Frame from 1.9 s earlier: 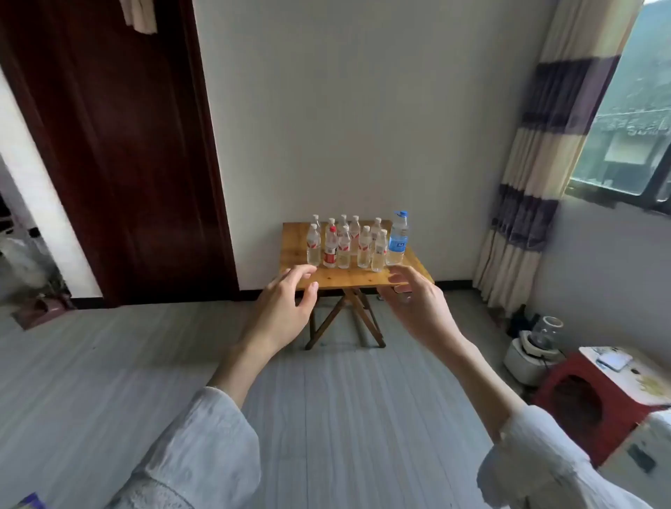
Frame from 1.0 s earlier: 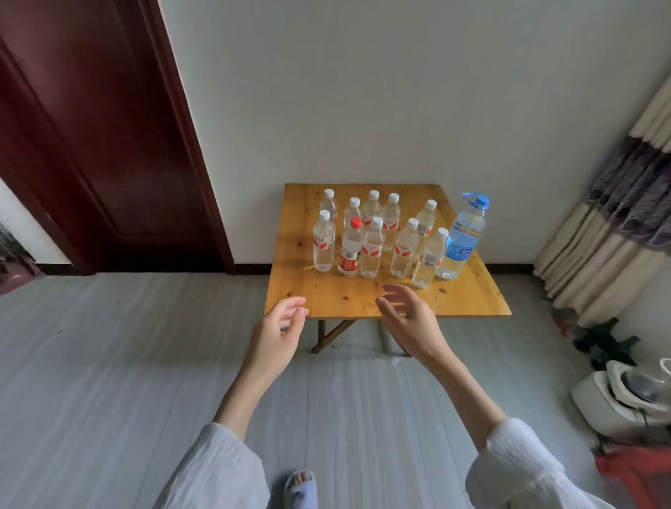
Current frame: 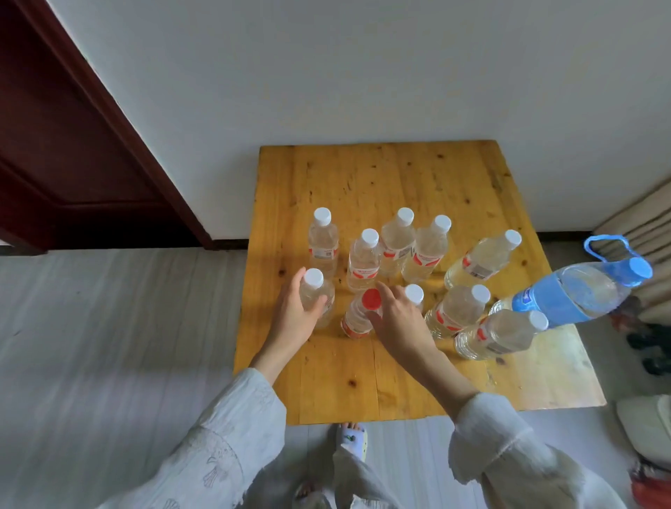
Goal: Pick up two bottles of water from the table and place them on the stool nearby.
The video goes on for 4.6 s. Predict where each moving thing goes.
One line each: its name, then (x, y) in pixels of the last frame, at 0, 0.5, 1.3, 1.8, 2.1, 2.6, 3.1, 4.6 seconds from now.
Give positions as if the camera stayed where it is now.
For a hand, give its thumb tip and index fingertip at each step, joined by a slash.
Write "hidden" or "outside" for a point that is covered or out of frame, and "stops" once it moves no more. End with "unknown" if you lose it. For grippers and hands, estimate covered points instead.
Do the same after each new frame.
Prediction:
small white-capped water bottle: (317, 296) (313, 301) (336, 387) outside hidden hidden hidden hidden
red-capped water bottle: (360, 313) (353, 311) (408, 431) outside hidden hidden hidden hidden
left hand: (325, 294)/(305, 265) (317, 289)/(308, 269) (353, 348)/(362, 334) unknown
right hand: (368, 307)/(376, 279) (347, 304)/(356, 284) (452, 431)/(456, 418) unknown

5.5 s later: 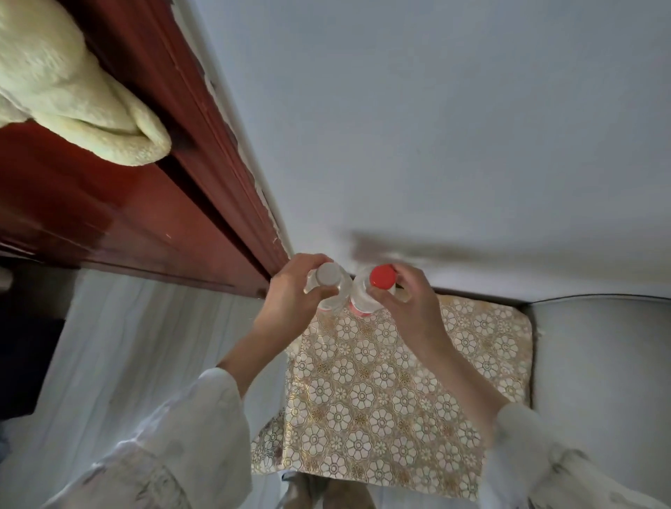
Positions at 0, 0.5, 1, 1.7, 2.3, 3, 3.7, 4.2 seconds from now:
small white-capped water bottle: (331, 287) (333, 270) (334, 266) (350, 252) stops
red-capped water bottle: (371, 290) (372, 274) (371, 274) (377, 263) stops
left hand: (336, 288)/(334, 263) (338, 261)/(347, 238) (337, 259)/(337, 225) outside unknown
right hand: (364, 286)/(375, 265) (362, 261)/(380, 246) (357, 268)/(384, 245) unknown

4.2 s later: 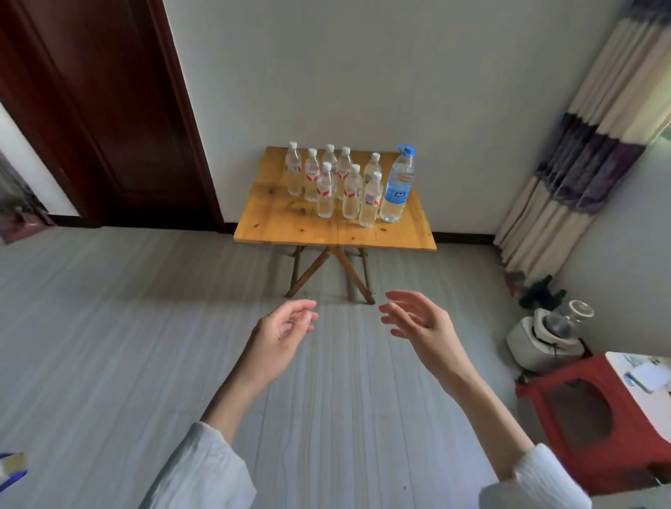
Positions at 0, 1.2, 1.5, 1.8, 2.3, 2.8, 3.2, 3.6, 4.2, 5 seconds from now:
small white-capped water bottle: (325, 191) (325, 191) (327, 191) (328, 191) (334, 168) (366, 207) (409, 346) outside hidden hidden
small white-capped water bottle: (352, 192) (352, 192) (353, 191) (352, 193) (351, 188) (381, 239) (391, 410) outside hidden hidden
left hand: (308, 313)/(320, 304) (323, 168)/(320, 161) (327, 171)/(328, 165) (330, 172)/(332, 168) (340, 142)/(343, 145) (370, 176)/(384, 179) (418, 316)/(447, 332) outside unknown
right hand: (386, 303)/(383, 294) (354, 163)/(358, 159) (352, 172)/(360, 166) (349, 172)/(356, 170) (351, 163)/(360, 166) (383, 204)/(396, 210) (406, 370)/(422, 391) outside unknown

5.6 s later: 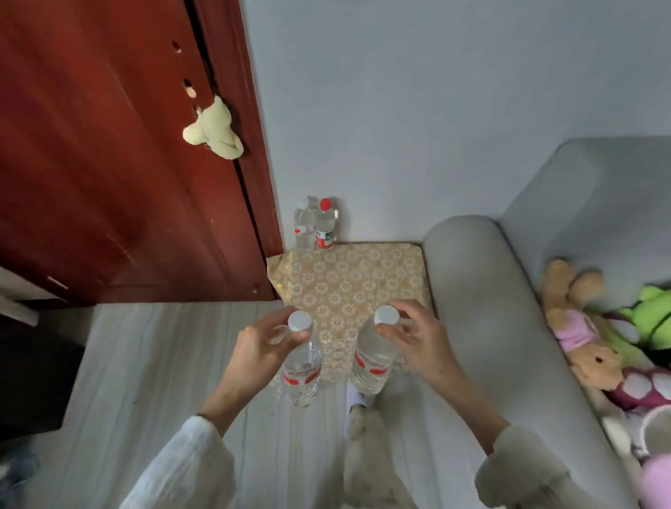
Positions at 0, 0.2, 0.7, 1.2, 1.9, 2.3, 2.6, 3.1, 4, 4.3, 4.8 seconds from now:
small white-capped water bottle: (301, 362) (328, 283) (351, 234) (347, 225) stops
small white-capped water bottle: (375, 352) (385, 280) (376, 236) (365, 226) stops
left hand: (314, 332)/(315, 318) (338, 262)/(338, 249) (352, 221)/(354, 209) (346, 213)/(344, 202) (348, 198)/(341, 186) (294, 238)/(288, 232) (193, 366)/(185, 356) unknown
right hand: (374, 327)/(380, 308) (383, 259)/(388, 242) (375, 217)/(378, 210) (365, 210)/(366, 202) (370, 204)/(374, 190) (333, 210)/(328, 207) (235, 296)/(224, 292) unknown

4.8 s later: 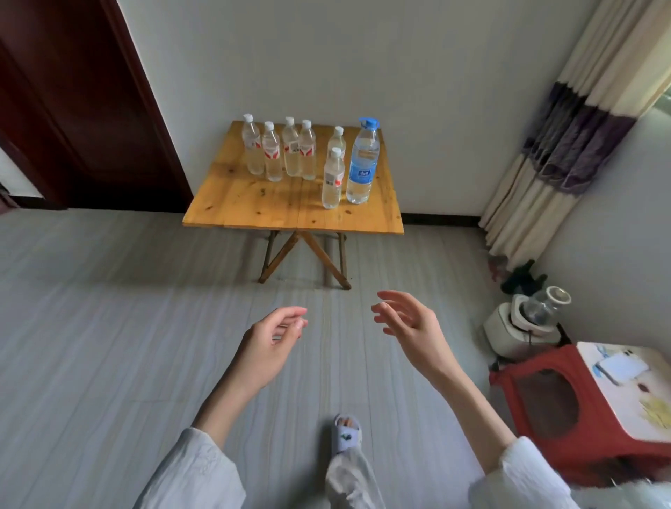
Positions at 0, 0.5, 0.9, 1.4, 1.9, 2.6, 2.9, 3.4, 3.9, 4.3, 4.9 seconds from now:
small white-capped water bottle: (337, 145) (337, 145) (337, 145) (337, 145) (336, 141) (314, 140) (321, 141) (333, 236) outside hidden hidden
small white-capped water bottle: (332, 179) (332, 179) (332, 179) (332, 179) (333, 175) (344, 166) (351, 185) (331, 317) outside hidden hidden
left hand: (300, 322)/(309, 313) (306, 197)/(313, 189) (299, 158)/(304, 153) (323, 145)/(324, 137) (341, 143)/(342, 137) (324, 134)/(325, 138) (337, 139)/(342, 144) (359, 245)/(376, 252) outside unknown
right hand: (378, 303)/(374, 293) (351, 174)/(349, 173) (335, 148)/(340, 148) (332, 162)/(341, 157) (331, 157)/(337, 155) (346, 149)/(352, 146) (359, 167)/(368, 169) (347, 306)/(363, 316) unknown

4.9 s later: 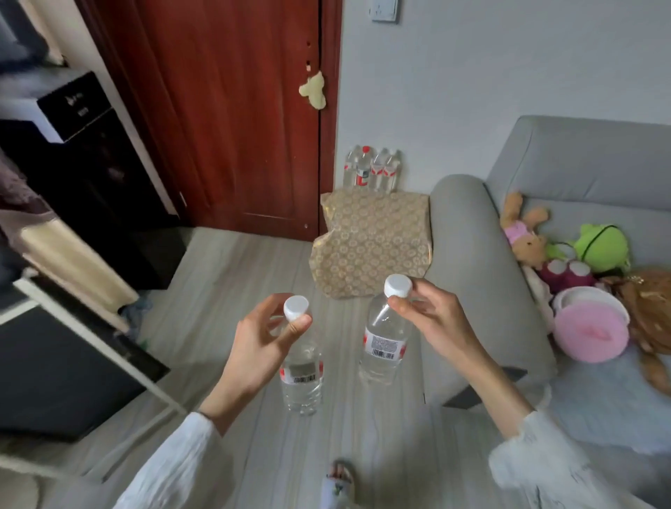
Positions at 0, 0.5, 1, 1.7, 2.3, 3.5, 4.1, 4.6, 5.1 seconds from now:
small white-capped water bottle: (301, 359) (339, 182) (378, 135) (411, 151) (413, 151) (411, 120) hidden hidden hidden
small white-capped water bottle: (386, 333) (386, 189) (410, 140) (427, 153) (423, 155) (421, 120) hidden hidden hidden
left hand: (310, 316)/(306, 304) (344, 161)/(341, 163) (384, 137)/(382, 131) (411, 157)/(408, 154) (409, 159)/(408, 156) (373, 141)/(368, 140) (282, 240)/(275, 232) outside unknown
right hand: (387, 298)/(386, 284) (390, 172)/(389, 163) (412, 136)/(414, 128) (426, 156)/(427, 153) (420, 160)/(420, 157) (388, 129)/(383, 129) (280, 207)/(275, 198) outside unknown

